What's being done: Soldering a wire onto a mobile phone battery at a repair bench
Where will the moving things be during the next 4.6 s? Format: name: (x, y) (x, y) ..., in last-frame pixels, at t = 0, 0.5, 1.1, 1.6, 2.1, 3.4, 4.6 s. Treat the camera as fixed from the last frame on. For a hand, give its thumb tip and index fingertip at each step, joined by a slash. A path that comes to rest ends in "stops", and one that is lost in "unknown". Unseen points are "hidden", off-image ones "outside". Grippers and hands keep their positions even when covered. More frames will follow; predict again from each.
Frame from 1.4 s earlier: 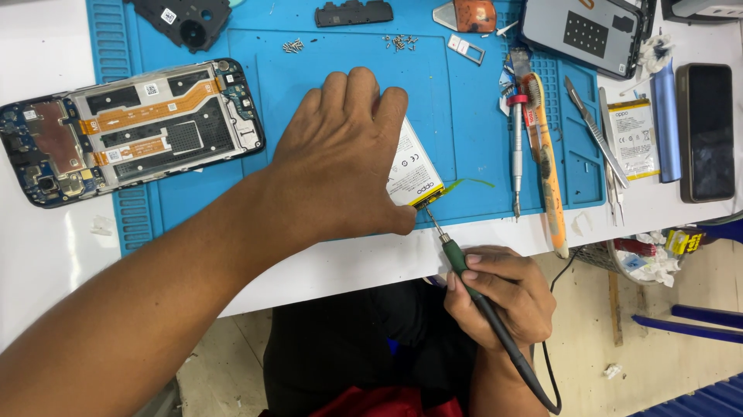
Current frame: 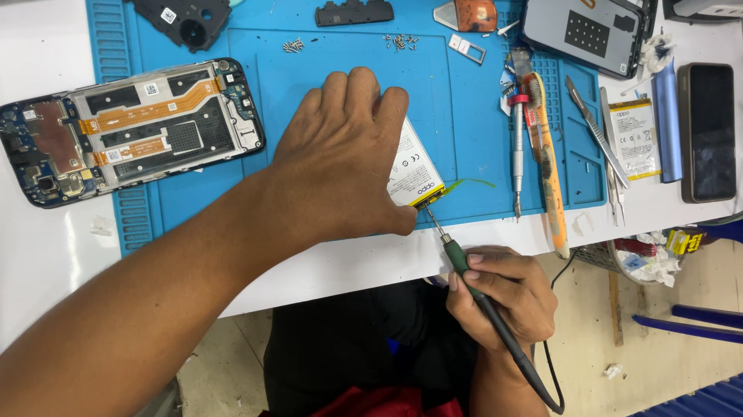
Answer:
green and black soldering iron: (486, 308) (487, 308) (488, 308) (491, 309) (491, 308) (514, 304) (529, 287)
left hand: (406, 220)/(390, 131) (404, 221)/(390, 132) (404, 220)/(390, 132) (403, 220)/(388, 133) (403, 220)/(389, 132) (408, 216)/(390, 137) (264, 17)/(266, 1)
right hand: (453, 272)/(470, 277) (454, 273)/(470, 276) (454, 273)/(470, 277) (455, 275)/(471, 277) (456, 274)/(472, 278) (483, 272)/(502, 271) (501, 249)/(518, 253)

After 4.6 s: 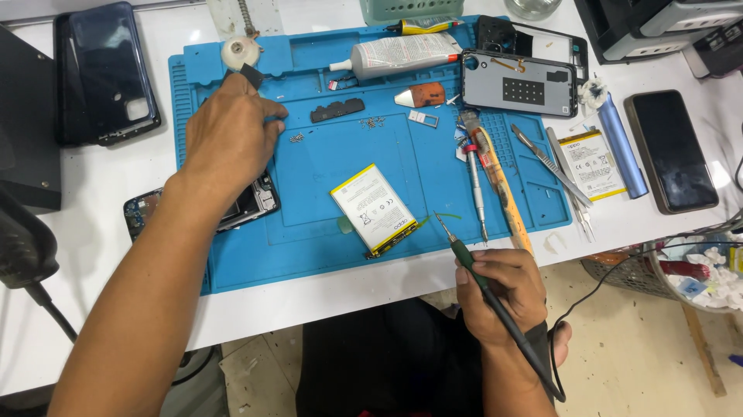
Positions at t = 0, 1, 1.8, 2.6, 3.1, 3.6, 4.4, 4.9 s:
green and black soldering iron: (490, 297) (530, 308) (570, 7) outside (688, 201) (631, 296) (588, 310) (596, 310)
thin piece of solder wire: hidden hidden hidden hidden hidden (547, 245) (524, 284) (524, 285)
left hand: (278, 122)/(280, 112) outside outside outside (452, 119)/(450, 131) (517, 254)/(518, 251) (499, 286)/(503, 279) (496, 285)/(500, 276)
right hand: (463, 267)/(478, 269) (502, 273)/(518, 275) outside outside (648, 145)/(676, 140) (568, 273)/(620, 251) (524, 282)/(568, 267) (535, 281)/(575, 267)

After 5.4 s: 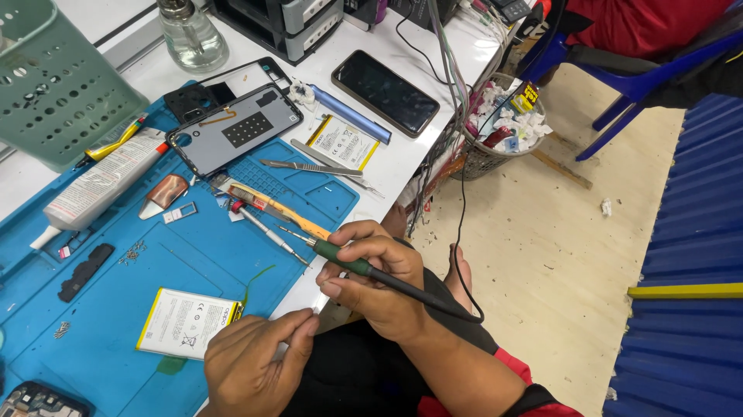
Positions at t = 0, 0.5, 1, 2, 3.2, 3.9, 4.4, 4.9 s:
left hand: (312, 319)/(306, 312) (314, 327)/(310, 325) (313, 330)/(314, 337) (309, 331)/(308, 342) (292, 334)/(293, 351) (295, 342)/(294, 350) (311, 337)/(300, 325) (306, 341)/(303, 332)
right hand: (325, 289)/(341, 261) (327, 285)/(343, 256) (328, 284)/(345, 256) (331, 278)/(347, 253) (338, 279)/(354, 251) (341, 273)/(357, 248) (336, 283)/(349, 255) (326, 294)/(339, 267)

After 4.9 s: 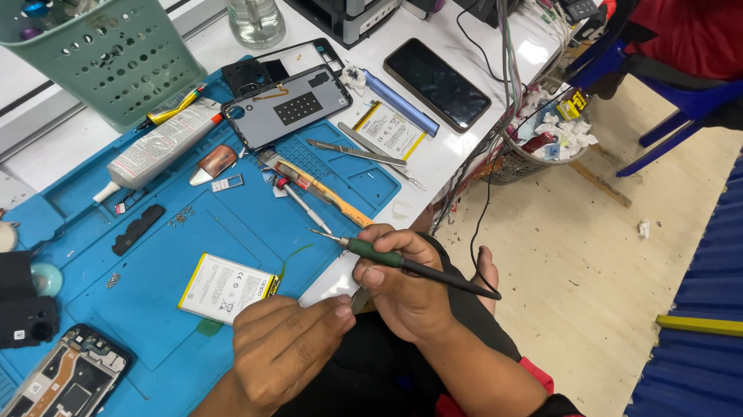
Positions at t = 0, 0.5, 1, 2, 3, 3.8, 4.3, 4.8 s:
green and black soldering iron: (407, 265) (404, 269) (401, 269) (399, 270) (355, 315) (350, 314) stops
thin piece of solder wire: (356, 292) (354, 297) (351, 296) (349, 298) hidden (242, 308) stops
left hand: (346, 319)/(347, 310) (343, 322)/(343, 311) (344, 315)/(341, 306) (338, 309)/(338, 299) (228, 310)/(239, 303) (228, 306)/(237, 307) (237, 300)/(236, 308) (234, 301)/(238, 306)
right hand: (367, 277)/(382, 252) (361, 281)/(376, 257) (357, 283)/(372, 259) (355, 285)/(369, 258) (312, 310)/(325, 292) (308, 309)/(322, 302) stops

